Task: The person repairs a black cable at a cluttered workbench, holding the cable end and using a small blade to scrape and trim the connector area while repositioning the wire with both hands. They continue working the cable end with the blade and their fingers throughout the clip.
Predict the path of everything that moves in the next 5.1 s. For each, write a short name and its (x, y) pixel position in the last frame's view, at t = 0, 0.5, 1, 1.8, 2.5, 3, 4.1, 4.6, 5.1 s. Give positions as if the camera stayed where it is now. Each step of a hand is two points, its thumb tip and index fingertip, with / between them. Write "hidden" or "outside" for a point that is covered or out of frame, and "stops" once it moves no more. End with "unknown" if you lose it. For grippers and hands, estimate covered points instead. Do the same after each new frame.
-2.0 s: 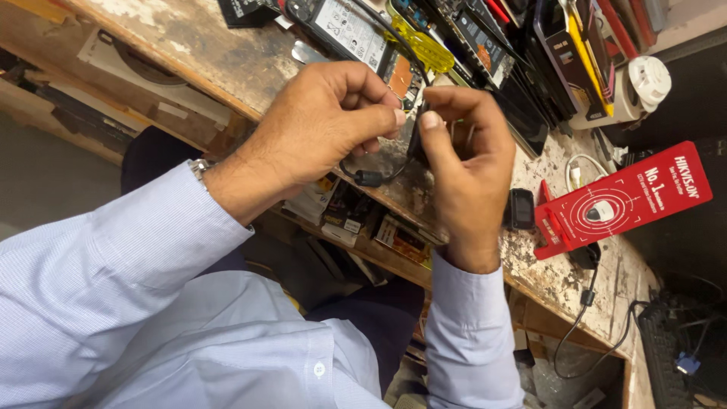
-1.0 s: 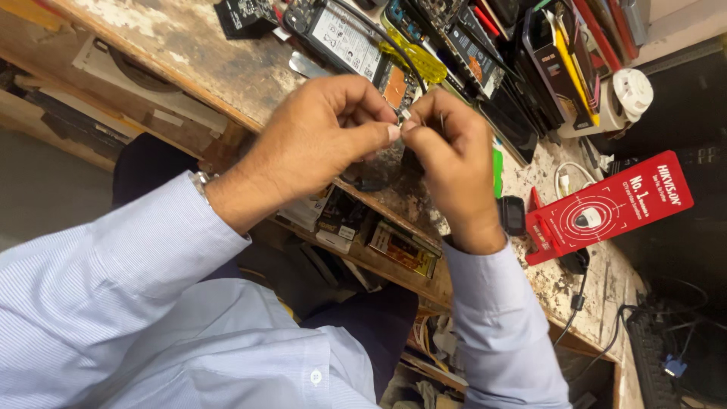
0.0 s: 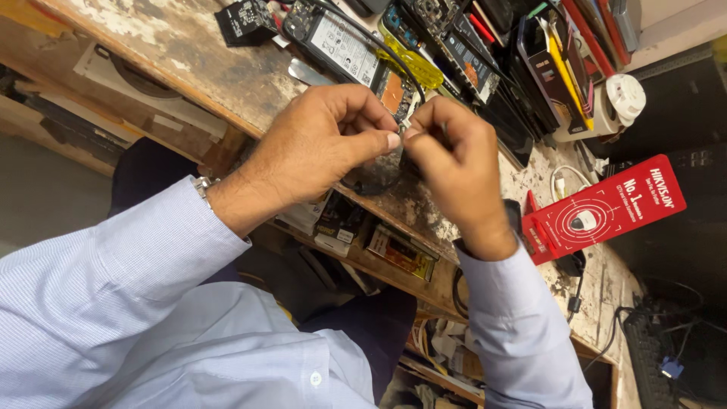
black cable: (370, 190) (367, 186) (364, 187) (361, 183) (353, 186) (350, 185) (348, 183) (352, 187) (353, 188)
thin metal blade tool (curved tweezers): hidden hidden hidden (419, 163) (409, 147) (401, 160) (381, 158) (383, 107) (383, 108)
left hand: (393, 142)/(384, 138) (391, 132)/(386, 128) (388, 139)/(382, 132) (374, 97)/(378, 95) (364, 95)/(367, 95) (355, 88)/(359, 87) (357, 89)/(361, 85) (361, 92)/(361, 94) (362, 91)/(358, 99)
right hand: (415, 133)/(416, 138) (411, 131)/(418, 120) (411, 133)/(407, 141) (431, 140)/(414, 108) (385, 140)/(409, 134) (378, 144)/(415, 149) (382, 119)/(378, 119) (386, 117)/(386, 120) (389, 115)/(389, 121)

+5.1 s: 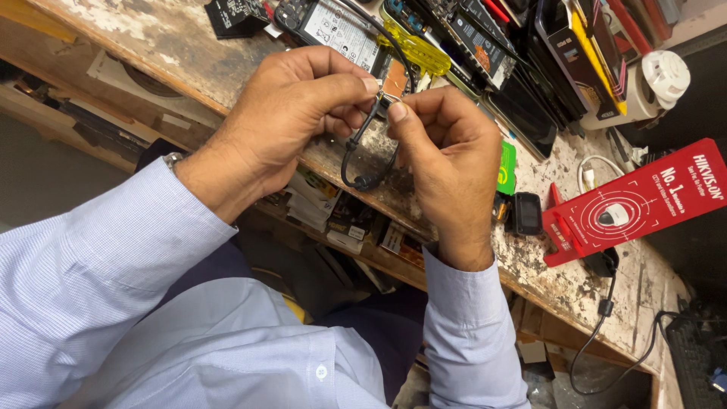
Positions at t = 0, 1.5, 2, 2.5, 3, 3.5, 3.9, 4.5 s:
black cable: (362, 183) (368, 189) (370, 190) stops
thin metal blade tool (curved tweezers): (392, 99) (391, 103) (391, 105) (393, 107) (405, 108) (404, 112) stops
left hand: (369, 82)/(366, 90) (370, 92)/(370, 93) (371, 96)/(371, 97) (372, 102)/(373, 101) stops
right hand: (398, 107)/(399, 113) (398, 112)/(399, 118) (397, 114)/(397, 120) (398, 116)/(399, 122) (400, 114)/(394, 115) (411, 123)/(402, 109) stops

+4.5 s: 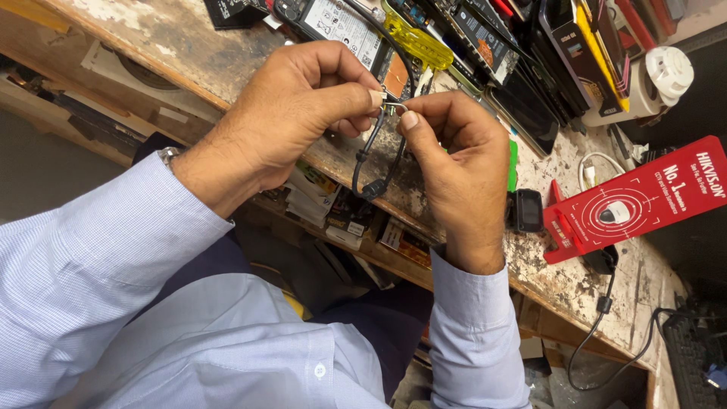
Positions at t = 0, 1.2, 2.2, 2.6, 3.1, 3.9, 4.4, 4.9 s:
left hand: (375, 98)/(372, 97) (378, 103)/(378, 104) (373, 100)/(373, 100) (373, 97)/(375, 98) (373, 96)/(372, 97) (368, 88)/(372, 89) (368, 78)/(368, 91) (367, 80)/(368, 90)

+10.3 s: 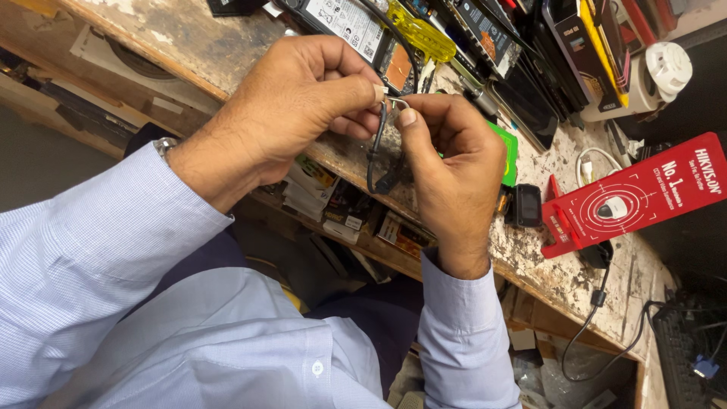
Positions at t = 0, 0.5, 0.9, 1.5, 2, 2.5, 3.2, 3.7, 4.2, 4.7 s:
thin metal blade tool (curved tweezers): (403, 103) (401, 101) (402, 99) (400, 101) (401, 102) (400, 102) (398, 102) (398, 104) (417, 146) (430, 140)
right hand: (405, 114)/(406, 106) (405, 111)/(404, 105) (406, 108)/(407, 102) (403, 109)/(403, 104) (405, 112)/(402, 107) (404, 110)/(402, 107) (404, 110)/(400, 107) (403, 110)/(399, 107) (418, 111)/(406, 104) (382, 128)/(400, 108)

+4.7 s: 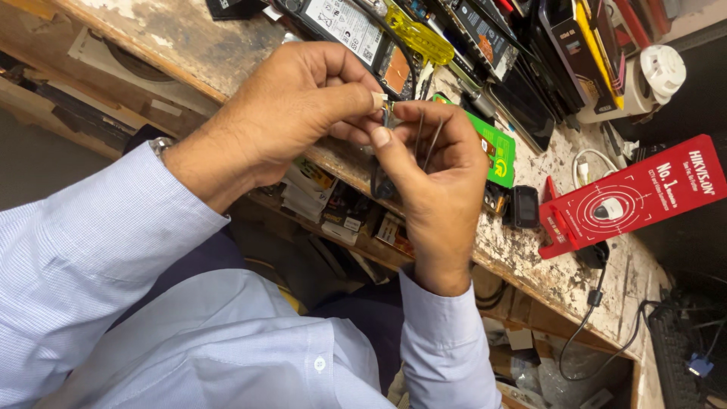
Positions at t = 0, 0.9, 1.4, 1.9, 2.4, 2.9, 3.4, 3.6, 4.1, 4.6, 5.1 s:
thin metal blade tool (curved tweezers): (428, 142) (428, 138) (429, 142) (436, 151) (432, 103) (401, 109) (399, 103) (398, 97) stops
left hand: (372, 98)/(373, 98) (376, 99)/(375, 99) (375, 98)/(373, 97) (372, 96)/(368, 97) (373, 89)/(371, 90) (377, 95)/(371, 93) (376, 92)/(372, 94) (369, 81)/(369, 88) (368, 77)/(367, 88) (368, 78)/(366, 88) (374, 87)/(370, 89)
right hand: (380, 130)/(398, 111) (387, 124)/(406, 113) (383, 121)/(418, 126) (463, 117)/(441, 106) (425, 115)/(414, 87) (402, 122)/(406, 99) (405, 113)/(405, 98) (404, 105)/(403, 94) stops

